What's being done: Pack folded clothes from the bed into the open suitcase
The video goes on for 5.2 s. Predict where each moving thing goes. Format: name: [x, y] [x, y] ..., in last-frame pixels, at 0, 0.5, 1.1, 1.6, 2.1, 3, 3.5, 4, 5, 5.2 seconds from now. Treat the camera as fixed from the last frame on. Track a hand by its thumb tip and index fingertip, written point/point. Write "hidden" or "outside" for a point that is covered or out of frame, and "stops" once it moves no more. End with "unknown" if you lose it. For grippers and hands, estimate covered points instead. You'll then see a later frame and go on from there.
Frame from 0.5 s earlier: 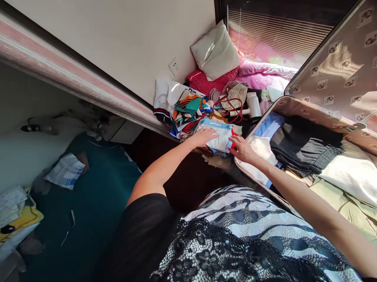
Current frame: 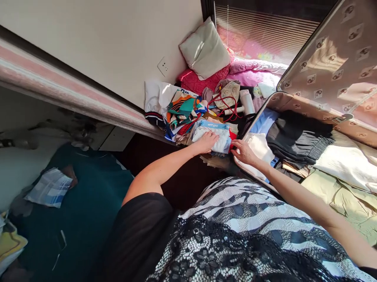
light blue underwear with blue waistband: [213, 136] [214, 136] [214, 137] [212, 135] [213, 134] [211, 125] [252, 139] [276, 121] stops
red underwear: [233, 140] [233, 140] [233, 140] [233, 140] [233, 140] [233, 140] [233, 140] [233, 140] [233, 140] [217, 133]
right hand: [231, 150]/[228, 147] [239, 143]/[237, 141] [236, 145]/[233, 140] [223, 140]/[219, 137] [222, 143]/[219, 140] [211, 124]/[212, 123] [263, 137]/[255, 131] [277, 122]/[289, 114] [239, 134]/[239, 121] [221, 150]/[217, 138]

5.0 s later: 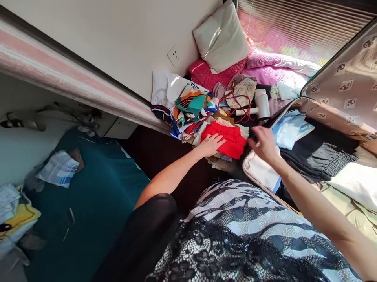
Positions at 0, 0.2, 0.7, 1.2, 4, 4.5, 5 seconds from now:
red underwear: [226, 139] [225, 137] [221, 144] [223, 141] [327, 174] [319, 205] [300, 196]
left hand: [215, 150]/[225, 141] [217, 146]/[224, 142] [220, 135]/[222, 136] [216, 148]/[221, 145] [229, 136]/[225, 133] [307, 193]/[298, 182] [280, 188]/[286, 174]
right hand: [251, 140]/[252, 127] [229, 155]/[226, 141] [233, 140]/[236, 143] [239, 145]/[236, 147] [329, 185]/[329, 175] [320, 196]/[314, 193] [312, 196]/[313, 184]

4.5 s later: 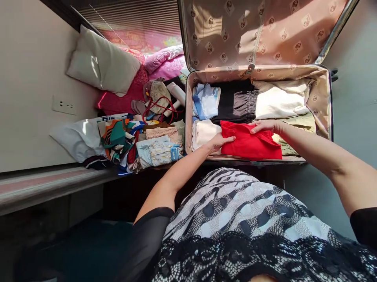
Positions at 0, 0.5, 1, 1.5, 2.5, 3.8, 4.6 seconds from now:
red underwear: [250, 141] [255, 142] [265, 153] stops
white and blue patterned underwear: [158, 152] [158, 152] [158, 152] [158, 152] [163, 144] [232, 127] hidden
pale grey-blue briefs with blue trim: hidden hidden hidden hidden [161, 152] [230, 130] [243, 143]
left hand: [238, 139]/[235, 134] [233, 147]/[230, 133] [240, 151]/[242, 141] [160, 158]/[158, 165] [143, 149]/[150, 150] [253, 144]/[240, 127] [245, 131]/[236, 126]
right hand: [248, 134]/[247, 134] [254, 136]/[251, 126] [252, 149]/[247, 144] [195, 151]/[188, 148] [160, 141]/[159, 136] [232, 133]/[232, 128] [249, 129]/[243, 134]

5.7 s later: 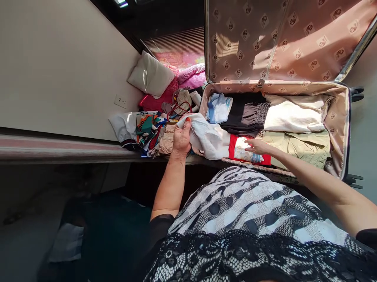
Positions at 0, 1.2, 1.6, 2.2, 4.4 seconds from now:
pale grey-blue briefs with blue trim: [206, 137] [233, 123] [244, 126] [269, 130] [263, 150]
left hand: [190, 117]/[196, 118] [238, 112]/[230, 114] [247, 101]/[247, 109] [223, 126]/[216, 127] [208, 130]/[209, 132]
right hand: [241, 145]/[242, 141] [240, 107]/[240, 101] unknown

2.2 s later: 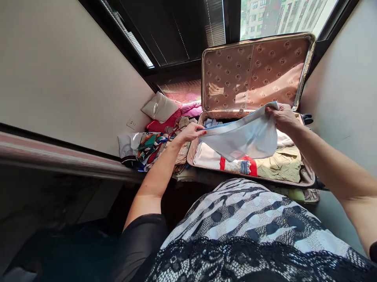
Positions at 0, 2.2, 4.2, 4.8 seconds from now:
pale grey-blue briefs with blue trim: [243, 136] [240, 151] [244, 110] [235, 121]
left hand: [210, 134]/[205, 136] [199, 137]/[200, 140] [240, 115]/[240, 106] [228, 129]/[225, 124]
right hand: [258, 107]/[265, 111] [272, 129]/[276, 131] [244, 83]/[249, 86] [249, 120]/[249, 114]

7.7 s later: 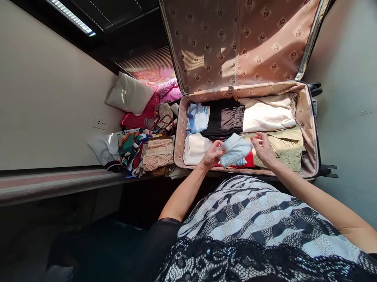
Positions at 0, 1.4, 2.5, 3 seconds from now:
pale grey-blue briefs with blue trim: [235, 150] [245, 164] [240, 151] [259, 152]
left hand: [226, 152]/[223, 147] [244, 170]/[244, 153] [233, 140]/[234, 142] [266, 173]/[257, 147]
right hand: [248, 139]/[250, 134] [244, 154]/[244, 147] [239, 155]/[241, 147] unknown

